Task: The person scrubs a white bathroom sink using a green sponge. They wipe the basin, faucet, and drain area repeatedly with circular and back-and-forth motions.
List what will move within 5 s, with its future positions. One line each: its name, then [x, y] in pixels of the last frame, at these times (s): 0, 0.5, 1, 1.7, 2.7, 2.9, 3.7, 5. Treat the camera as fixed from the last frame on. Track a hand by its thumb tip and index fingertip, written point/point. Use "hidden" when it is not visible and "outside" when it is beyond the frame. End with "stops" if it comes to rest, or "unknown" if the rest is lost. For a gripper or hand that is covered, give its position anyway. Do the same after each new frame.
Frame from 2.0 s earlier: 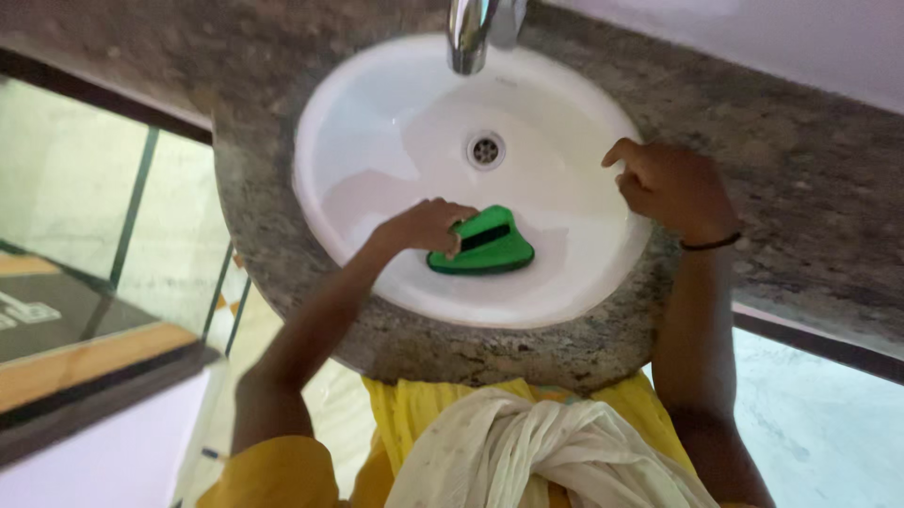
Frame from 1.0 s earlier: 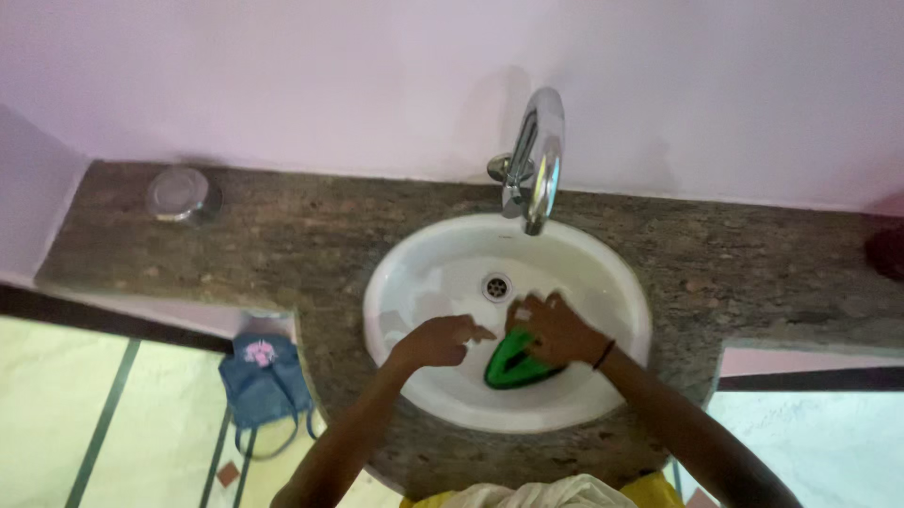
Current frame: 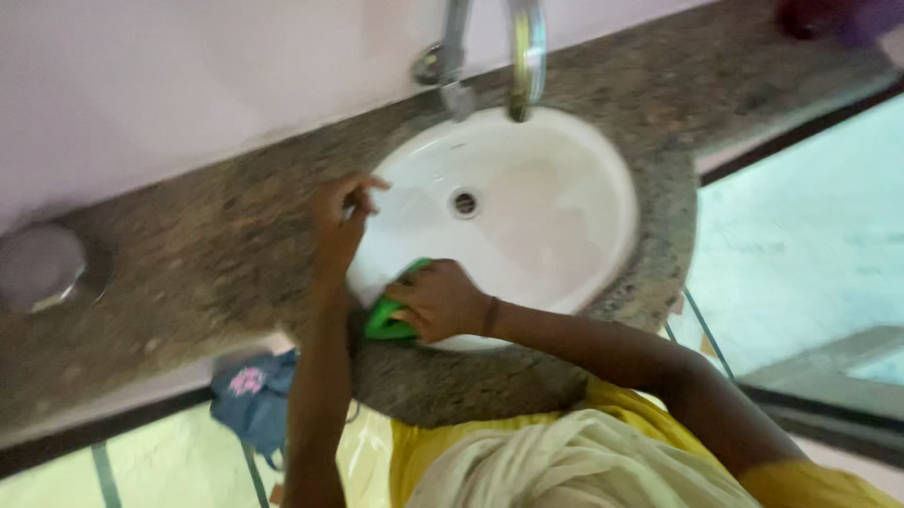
green scrubbing sponge with handle: [401, 303] [466, 149] [486, 319] [637, 208] [583, 204] [459, 299] [490, 202] [536, 287]
left hand: [364, 196]/[381, 184] [345, 225]/[344, 224] [369, 206]/[370, 205] [376, 225]/[400, 205] [371, 221]/[396, 203] [371, 220]/[396, 203] [382, 230]/[418, 211] [378, 234]/[418, 215]
right hand: [398, 320]/[390, 296] [430, 182]/[420, 163] [468, 297]/[470, 285] [617, 223]/[645, 207] [550, 235]/[558, 222] [438, 276]/[437, 266] [483, 185]/[492, 186] [499, 278]/[497, 276]

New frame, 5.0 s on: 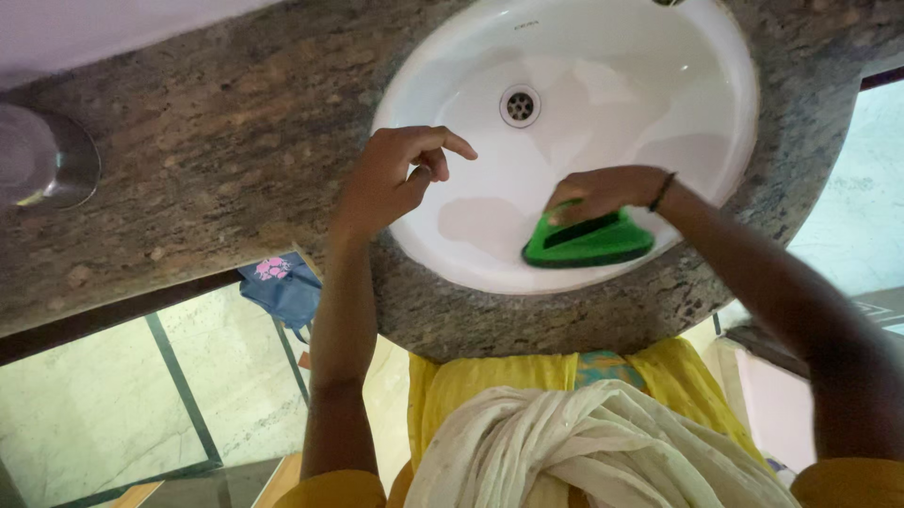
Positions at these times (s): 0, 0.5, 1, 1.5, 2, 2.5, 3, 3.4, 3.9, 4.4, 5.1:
green scrubbing sponge with handle: [588, 237] [450, 110] [653, 75] [467, 144] [644, 56] [518, 116] [645, 226] [513, 122] [706, 227] [440, 232] [646, 42]
left hand: [419, 174]/[467, 155] [403, 159]/[437, 136] [409, 174]/[455, 147] [411, 167]/[454, 144] [406, 168]/[453, 144] [412, 173]/[463, 149] [413, 179]/[467, 153] [409, 181]/[466, 157] [408, 174]/[461, 152] [391, 158]/[426, 137] [392, 163]/[432, 140]
right hand: [548, 225]/[544, 219] [451, 156]/[455, 138] [600, 116]/[609, 119] [472, 188]/[480, 182] [607, 111]/[618, 110] [499, 92]/[515, 91] [591, 214]/[612, 210] [492, 109]/[510, 107] [662, 227]/[661, 206] [441, 231]/[456, 219] [647, 8]/[664, 27]

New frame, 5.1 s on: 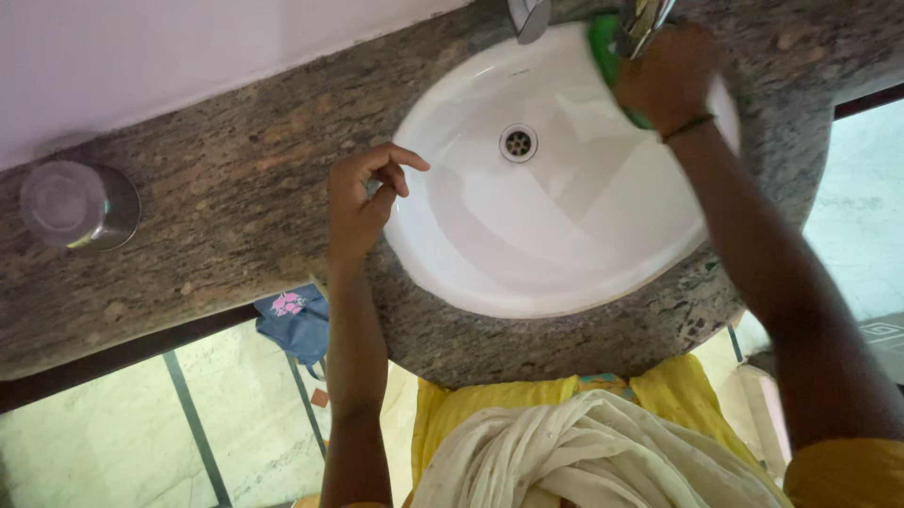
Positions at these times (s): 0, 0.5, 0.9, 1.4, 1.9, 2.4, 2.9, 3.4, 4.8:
green scrubbing sponge with handle: [621, 68] [615, 284] [414, 190] [594, 92] [554, 96] [454, 151] [671, 125] [529, 162] [431, 169]
left hand: [384, 190]/[419, 167] [385, 191]/[420, 166] [375, 176]/[394, 158] [382, 190]/[408, 162] [389, 191]/[421, 168] [391, 190]/[423, 168] [399, 193]/[436, 169] [402, 194]/[442, 170] [385, 192]/[406, 170]
right hand: [619, 37]/[637, 53] [581, 267]/[594, 259] [415, 202]/[413, 180] [572, 135]/[571, 129] [533, 130]/[535, 132] [463, 180]/[466, 176] [611, 153]/[626, 152] [526, 150]/[536, 140] [434, 183]/[442, 158]

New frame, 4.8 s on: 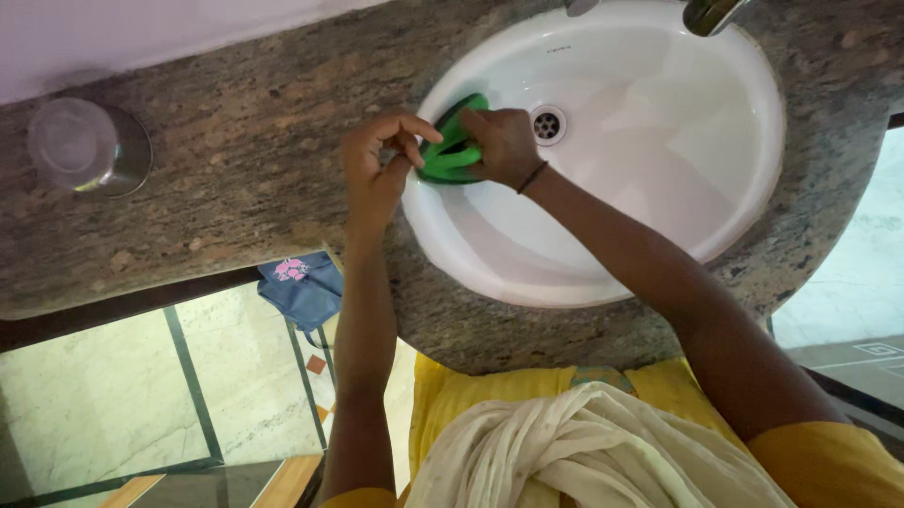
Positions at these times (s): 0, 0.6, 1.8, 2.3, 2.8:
green scrubbing sponge with handle: [455, 143] [658, 111] [603, 229] [518, 95] [676, 194]
left hand: [407, 161]/[431, 139] [411, 166]/[449, 141] [415, 172]/[450, 146] [386, 154]/[395, 141] [401, 159]/[419, 141]
right hand: [456, 158]/[467, 132] [618, 133]/[631, 126] [591, 223]/[573, 206] [513, 122]/[514, 115] [642, 182]/[664, 176]

